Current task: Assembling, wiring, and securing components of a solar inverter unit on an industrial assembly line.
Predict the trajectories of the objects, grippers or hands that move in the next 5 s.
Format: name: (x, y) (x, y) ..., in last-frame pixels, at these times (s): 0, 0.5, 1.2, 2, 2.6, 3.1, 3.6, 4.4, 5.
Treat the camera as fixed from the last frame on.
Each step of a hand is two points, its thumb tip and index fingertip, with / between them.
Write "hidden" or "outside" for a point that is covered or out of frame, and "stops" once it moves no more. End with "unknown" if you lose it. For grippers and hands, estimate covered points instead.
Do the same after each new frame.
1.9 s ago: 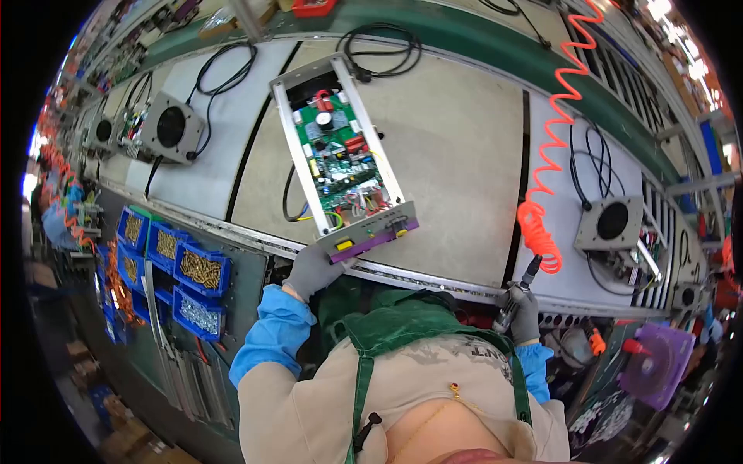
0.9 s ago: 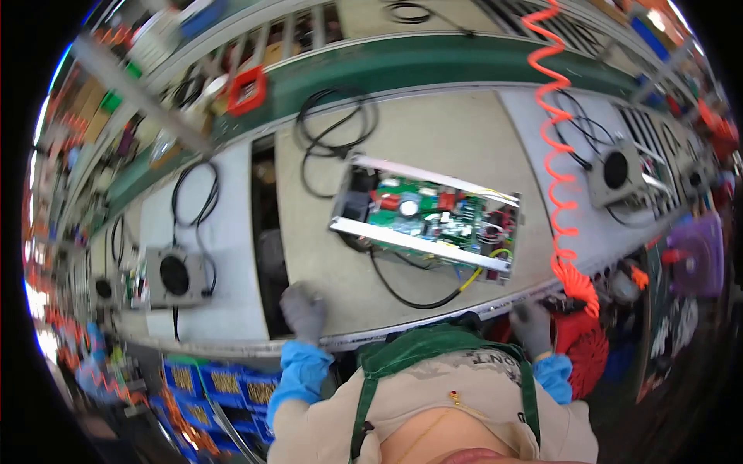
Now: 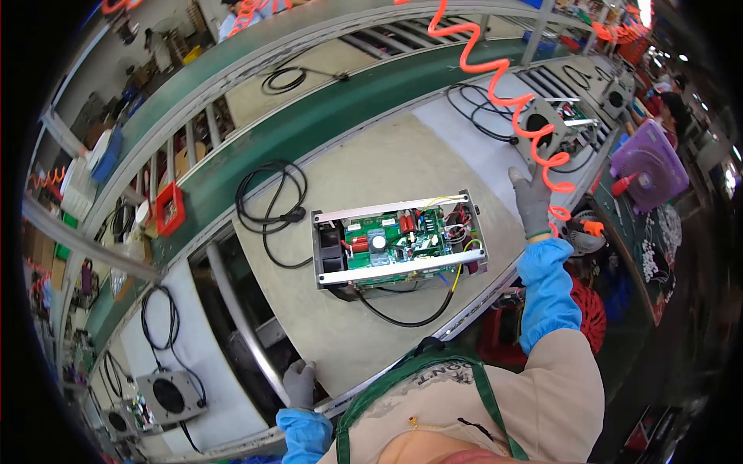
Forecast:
open inverter unit with purple front panel: (160, 398) (160, 398) (160, 398) (160, 398) (203, 380) (256, 340) (286, 326) (281, 332) (286, 326)
beige pallet board: (371, 249) (429, 214) (450, 183) (445, 189) (458, 189) (445, 202) (309, 320) stops
white pallet board: (186, 354) (186, 354) (186, 354) (179, 349) (236, 327) (287, 306) (308, 299) stops
coiled black power cord: (271, 200) (271, 200) (271, 200) (391, 122) (447, 138) stops
left hand: (309, 364)/(304, 363) (385, 314)/(386, 319) (236, 388)/(236, 387) (186, 421)/(188, 429) (240, 390)/(226, 392) (347, 337)/(327, 332) (263, 399)/(245, 394) (281, 396)/(256, 388) (281, 378)/(284, 366)
right hand: (506, 175)/(533, 155) (527, 210)/(558, 180) (387, 257)/(378, 236) (417, 135)/(418, 132) (445, 211)/(439, 186) (429, 249)/(422, 213) (369, 270)/(349, 232) (249, 322)/(245, 316) (256, 368)/(245, 350)

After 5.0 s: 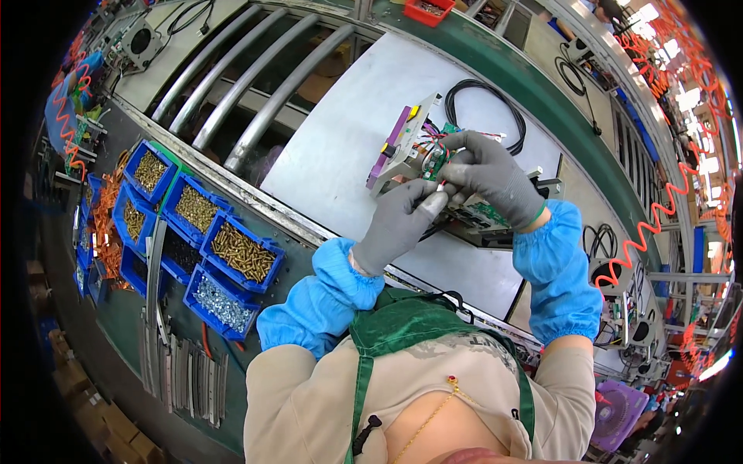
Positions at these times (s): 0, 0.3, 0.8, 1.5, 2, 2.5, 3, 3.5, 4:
left hand: (439, 201)/(441, 197) (431, 214)/(440, 224) (414, 217)/(425, 227) (427, 203)/(433, 203) (447, 190)/(448, 185) (441, 185)/(441, 178) (428, 194)/(426, 189) (416, 156)/(424, 142) (413, 146)/(425, 137)
right hand: (448, 172)/(443, 149) (448, 201)/(434, 173) (448, 200)/(446, 187) (488, 134)/(486, 126) (471, 153)/(470, 138) (473, 150)/(479, 139) (460, 141)/(463, 143) (456, 146)/(448, 123) (450, 150)/(444, 135)

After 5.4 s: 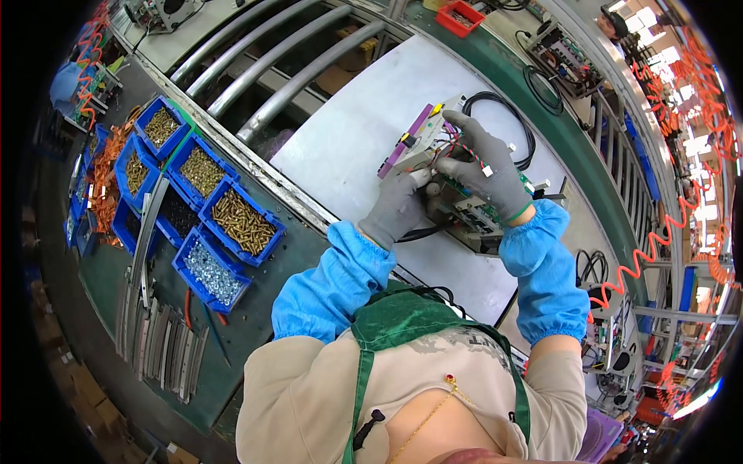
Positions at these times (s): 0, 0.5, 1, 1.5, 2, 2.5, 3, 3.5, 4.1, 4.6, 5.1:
right hand: (448, 163)/(448, 118) (456, 163)/(447, 113) (456, 166)/(445, 117) (463, 152)/(461, 140) (451, 150)/(452, 141) (453, 155)/(452, 141) (458, 150)/(455, 141) (454, 156)/(455, 143) (459, 156)/(460, 144) (463, 153)/(461, 142) (461, 157)/(461, 150)

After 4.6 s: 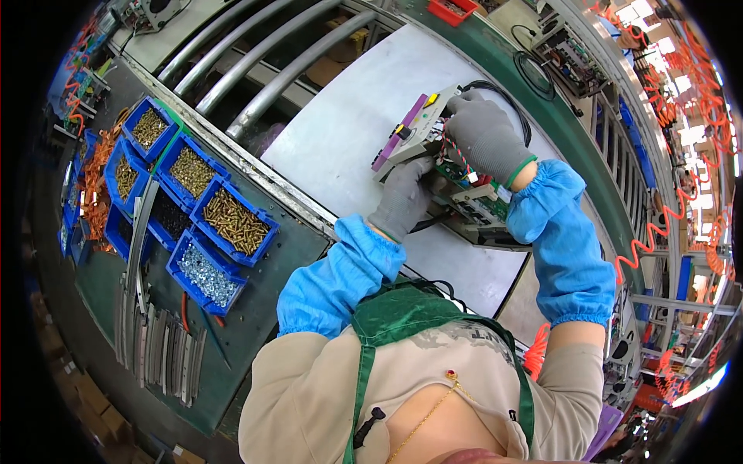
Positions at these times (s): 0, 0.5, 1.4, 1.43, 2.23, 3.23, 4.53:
left hand: (428, 160)/(432, 141) (435, 159)/(438, 146) (437, 159)/(446, 152) (436, 159)/(446, 152) (434, 157)/(446, 158) (440, 174)/(439, 159) (434, 145)/(432, 131)

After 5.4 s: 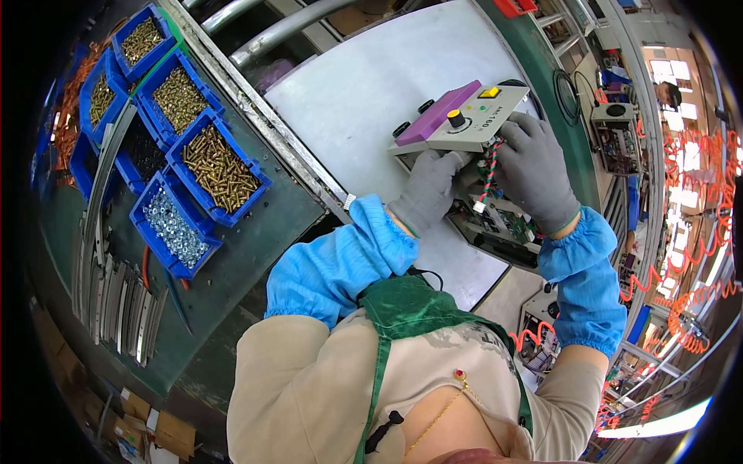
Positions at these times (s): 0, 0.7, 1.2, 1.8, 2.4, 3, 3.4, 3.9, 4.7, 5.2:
left hand: (467, 156)/(474, 143) (469, 158)/(477, 155) (468, 163)/(470, 149) (463, 166)/(468, 147) (487, 172)/(509, 154) (488, 187)/(488, 170) (494, 167)/(494, 166) (483, 185)/(507, 166) (447, 169)/(461, 146) (464, 205)/(487, 183)
right hand: (499, 160)/(502, 151) (505, 158)/(508, 154) (495, 149)/(496, 147) (491, 178)/(490, 145) (525, 184)/(527, 168) (517, 139)/(514, 130) (519, 162)/(515, 138) (510, 138)/(516, 104) (503, 143)/(512, 115) (506, 145)/(516, 122)

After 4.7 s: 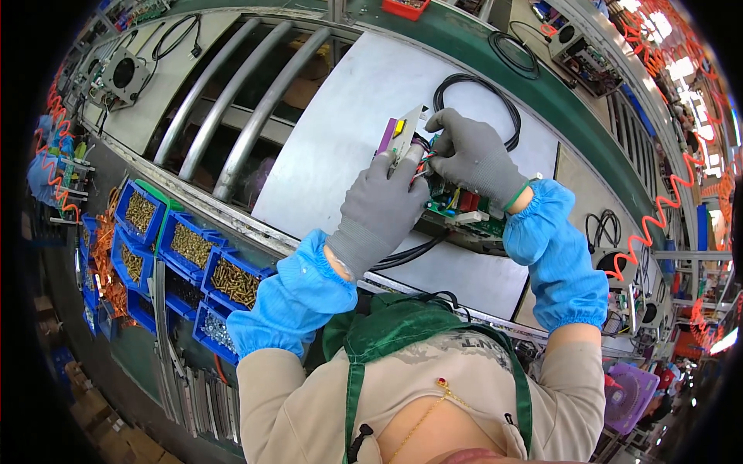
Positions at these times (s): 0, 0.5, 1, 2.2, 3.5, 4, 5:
open inverter unit with purple front panel: (447, 183) (439, 184) (436, 185) (434, 186) (465, 191) stops
left hand: (409, 209)/(408, 184) (426, 239)/(430, 213) (426, 221)/(436, 205) (426, 228)/(441, 215) (387, 266)/(383, 254) (398, 289)/(389, 269) (455, 218)/(460, 182)
right hand: (441, 161)/(436, 130) (445, 162)/(443, 135) (446, 162)/(446, 139) (447, 164)/(442, 142) (505, 250)/(504, 226) (472, 278)/(467, 258) (455, 264)/(458, 241)

